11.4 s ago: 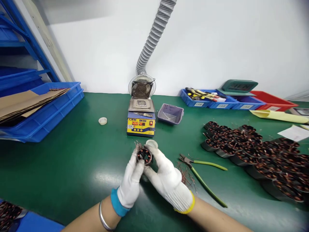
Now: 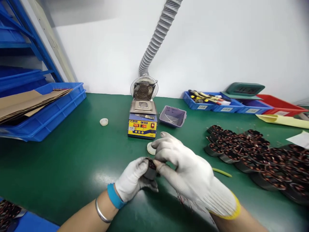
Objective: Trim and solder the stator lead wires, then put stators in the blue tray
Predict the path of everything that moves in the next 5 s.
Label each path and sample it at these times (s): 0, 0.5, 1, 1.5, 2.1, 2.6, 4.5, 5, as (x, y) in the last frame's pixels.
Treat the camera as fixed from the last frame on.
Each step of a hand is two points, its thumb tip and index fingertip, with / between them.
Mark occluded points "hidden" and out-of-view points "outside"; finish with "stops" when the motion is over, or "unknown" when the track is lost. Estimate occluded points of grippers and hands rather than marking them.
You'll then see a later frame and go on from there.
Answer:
copper-wound stator with metal ring: (150, 169) (138, 153) (153, 167) (163, 148) (163, 145) (154, 95) outside hidden
left hand: (147, 160)/(154, 165) (143, 161)/(134, 145) (144, 158)/(146, 151) (154, 166)/(152, 159) (159, 176)/(157, 164) (164, 186)/(161, 169) outside unknown
right hand: (161, 155)/(159, 159) (145, 165)/(146, 147) (155, 180)/(149, 159) (160, 149)/(159, 142) (165, 149)/(160, 138) (153, 101)/(153, 90) unknown

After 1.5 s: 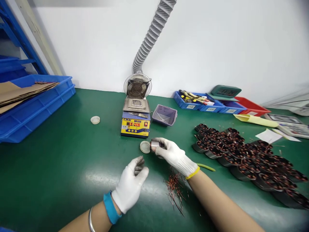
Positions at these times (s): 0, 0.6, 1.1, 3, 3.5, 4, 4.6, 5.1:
copper-wound stator with metal ring: (155, 146) (156, 144) (148, 93) outside hidden hidden hidden hidden
copper-wound stator with metal ring: hidden hidden hidden hidden hidden (138, 180) (139, 181) (143, 191)
left hand: (147, 166)/(145, 158) (151, 175)/(149, 163) (156, 185)/(154, 168) outside unknown
right hand: (152, 148)/(152, 141) (157, 148)/(152, 137) (147, 99)/(147, 89) unknown

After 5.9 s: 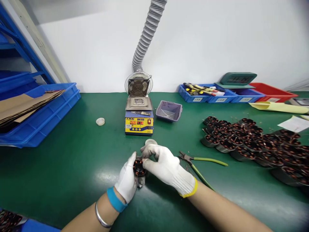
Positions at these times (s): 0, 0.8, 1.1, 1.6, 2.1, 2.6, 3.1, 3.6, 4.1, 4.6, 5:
copper-wound stator with metal ring: (140, 168) (139, 168) (139, 169) (149, 177) (146, 171) (144, 171) (145, 177) (144, 167) (147, 167) (131, 158) (145, 178)
left hand: (135, 151)/(140, 164) (136, 151)/(144, 163) (137, 153)/(143, 160) (142, 152)/(149, 168) (146, 157)/(154, 167) (144, 156)/(144, 165) (128, 148)/(130, 163) (131, 149)/(135, 158) (140, 154)/(147, 161) (127, 150)/(133, 152) (142, 156)/(145, 166)
right hand: (145, 162)/(144, 162) (154, 156)/(149, 151) (148, 157)/(147, 161) (157, 171)/(157, 174) (157, 163)/(156, 166) (152, 156)/(149, 154) (155, 164)/(155, 168) (159, 162)/(158, 165) (159, 148)/(159, 150) (145, 161)/(144, 162) (152, 165)/(150, 169)

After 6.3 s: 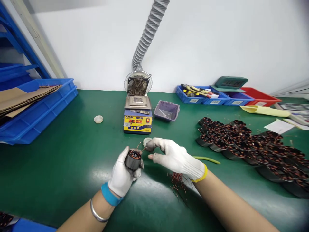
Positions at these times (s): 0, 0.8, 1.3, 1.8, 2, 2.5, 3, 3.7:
copper-wound stator with metal ring: (133, 160) (135, 169) (138, 174) (138, 153) (141, 155) (160, 141) (162, 138) (148, 89)
left hand: (129, 147)/(140, 154) (132, 154)/(140, 162) (137, 159)/(144, 169) (132, 152)/(134, 144) (130, 147)/(137, 143) (154, 163)/(153, 172) (156, 166)/(156, 173) (159, 179)/(159, 169)
right hand: (151, 156)/(148, 151) (155, 147)/(156, 149) (167, 139)/(169, 142) (138, 162)/(139, 144) (143, 163)/(139, 144) (159, 147)/(157, 136) (162, 142)/(157, 132) (149, 96)/(143, 92)

